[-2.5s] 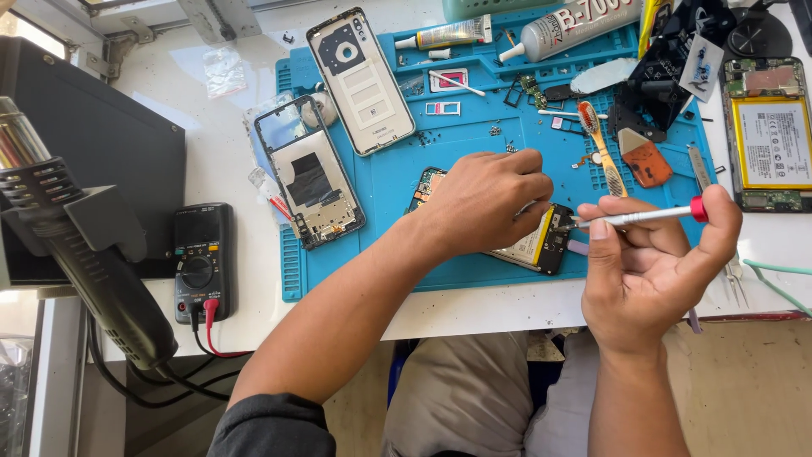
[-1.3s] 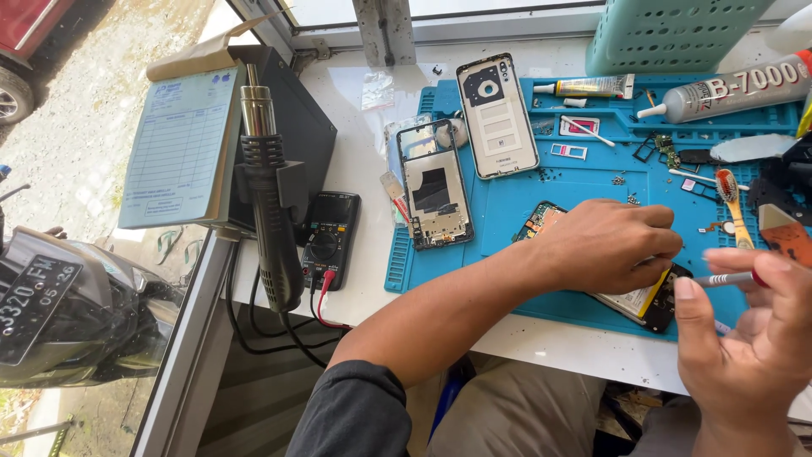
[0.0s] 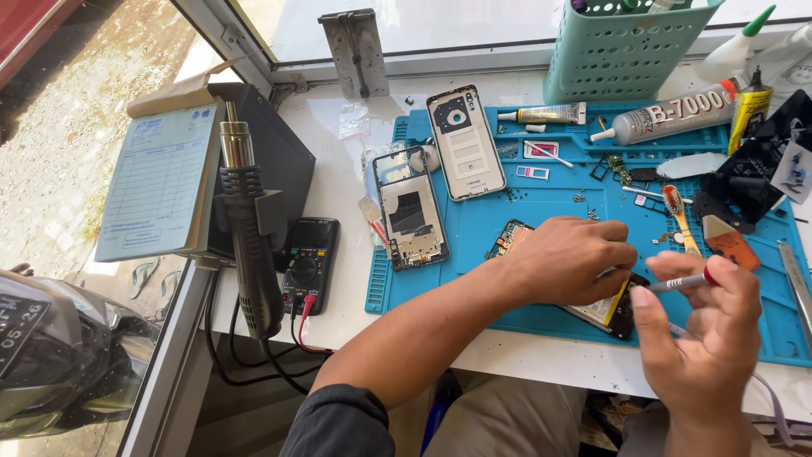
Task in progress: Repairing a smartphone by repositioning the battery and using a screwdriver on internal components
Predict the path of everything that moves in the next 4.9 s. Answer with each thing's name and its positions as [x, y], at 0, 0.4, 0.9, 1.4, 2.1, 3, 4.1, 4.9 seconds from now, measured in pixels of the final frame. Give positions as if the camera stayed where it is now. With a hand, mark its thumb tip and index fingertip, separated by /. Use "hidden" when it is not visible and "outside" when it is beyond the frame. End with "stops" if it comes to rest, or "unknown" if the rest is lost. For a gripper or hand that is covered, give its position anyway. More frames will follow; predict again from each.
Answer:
silver precision screwdriver with red cap: [676, 283] [685, 283] [698, 286] [707, 285] [712, 283] [707, 285] [699, 288] [707, 288]
left hand: [630, 269]/[618, 274] [633, 270]/[619, 276] [630, 270]/[617, 275] [632, 272]/[621, 273] [632, 271]/[623, 271] [633, 271]/[625, 271] [629, 299]/[625, 297] [631, 301]/[626, 297]
right hand: [646, 296]/[707, 262] [645, 295]/[720, 264] [653, 293]/[735, 266] [661, 283]/[745, 261] [661, 279]/[711, 277] [665, 280]/[693, 284] [658, 293]/[744, 268] [660, 281]/[696, 274]

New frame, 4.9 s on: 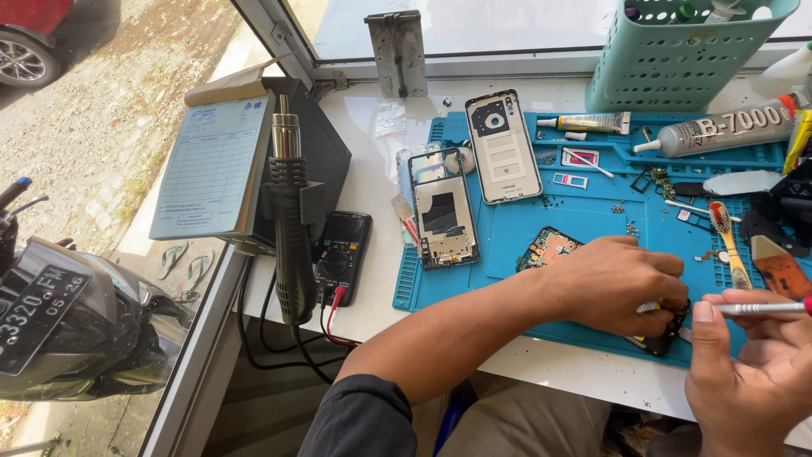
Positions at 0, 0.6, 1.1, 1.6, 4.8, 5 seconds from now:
silver precision screwdriver with red cap: [755, 308] [756, 311] [753, 309] [767, 294] hidden [764, 329]
left hand: [669, 316]/[664, 312] [673, 315]/[660, 309] [674, 317]/[675, 310] [654, 314]/[676, 311] [696, 311]/[682, 296] [695, 311]/[682, 296]
right hand: [704, 298]/[744, 294] [723, 314]/[801, 299] [710, 310]/[799, 294] [729, 306]/outside unknown

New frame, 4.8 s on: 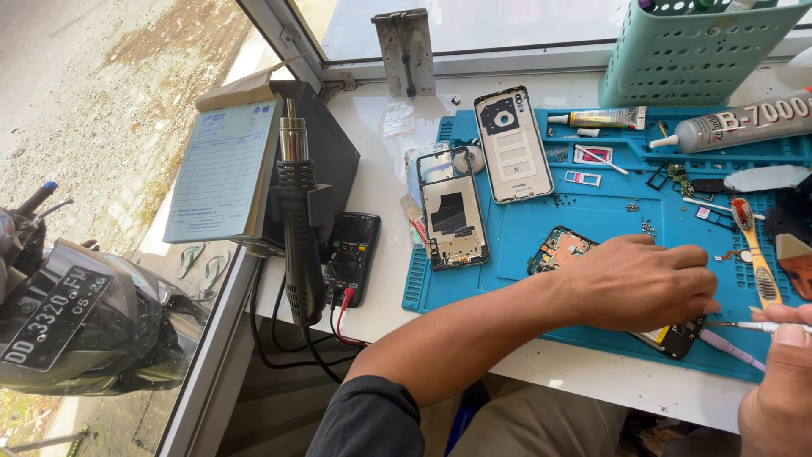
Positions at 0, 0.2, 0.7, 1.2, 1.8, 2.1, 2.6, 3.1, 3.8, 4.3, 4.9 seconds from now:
silver precision screwdriver with red cap: hidden [787, 330] [808, 332] outside outside outside outside outside outside outside outside
left hand: [713, 311]/[699, 296] [713, 311]/[699, 295] [713, 311]/[701, 296] [704, 264]/[673, 265] [645, 187]/[637, 191] [660, 228]/[659, 224] [662, 235]/[659, 231] [674, 246]/[671, 235] [708, 301]/[703, 296] [691, 270]/[693, 262] [699, 289]/[699, 279]

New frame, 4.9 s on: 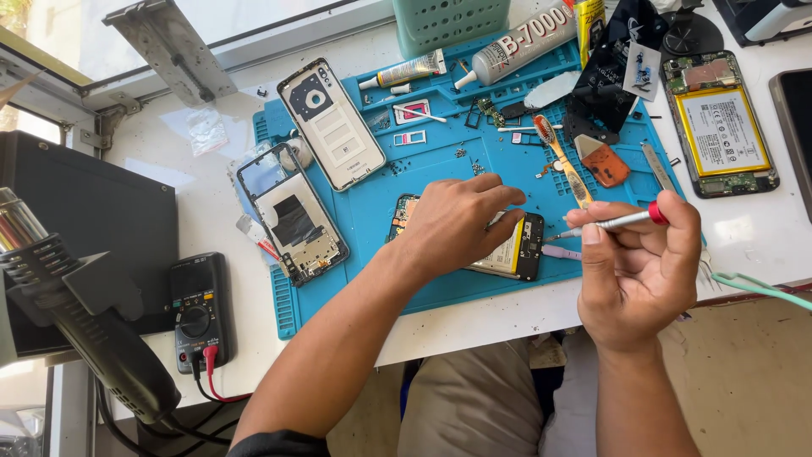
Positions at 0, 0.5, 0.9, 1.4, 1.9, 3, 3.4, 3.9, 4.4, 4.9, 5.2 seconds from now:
silver precision screwdriver with red cap: [610, 223] [586, 222] [573, 220] [563, 219] [580, 221] [590, 221] [598, 222] [598, 219] [605, 222] stops
left hand: [523, 213]/[523, 202] [528, 219]/[530, 206] [531, 222]/[532, 208] [534, 227]/[534, 216] [528, 226]/[533, 221] [530, 233]/[537, 228] [532, 234]/[535, 229] [532, 234]/[539, 225] [530, 240]/[541, 228] stops
right hand: [596, 227]/[660, 195] [557, 231]/[613, 198] [547, 222]/[589, 199] [543, 228]/[574, 194] [564, 227]/[595, 196] [581, 234]/[617, 196] [572, 231]/[626, 198] [576, 232]/[636, 192] [586, 233]/[653, 191] stops

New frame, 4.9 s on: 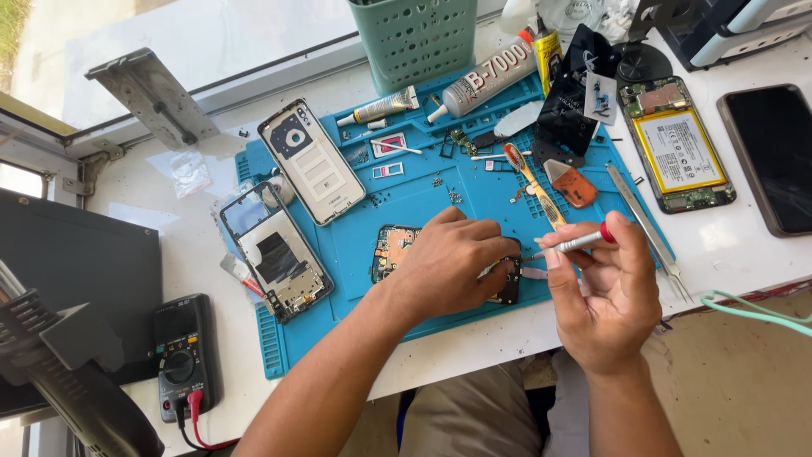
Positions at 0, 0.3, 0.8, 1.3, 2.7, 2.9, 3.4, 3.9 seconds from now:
silver precision screwdriver with red cap: [574, 244] [574, 243] [576, 242] [582, 237] [564, 217] [557, 212] [535, 201] [515, 198]
left hand: [511, 262]/[518, 253] [512, 263]/[517, 253] [509, 258]/[515, 255] [511, 259]/[516, 255] [511, 257]/[514, 256] [510, 254]/[514, 256] [506, 253]/[514, 255] [497, 251]/[500, 261]
right hand: [557, 255]/[610, 215] [557, 256]/[610, 216] [558, 256]/[612, 214] [563, 251]/[628, 202] [547, 224]/[602, 163] [544, 218]/[585, 156] [531, 214]/[540, 148] [513, 213]/[500, 156]

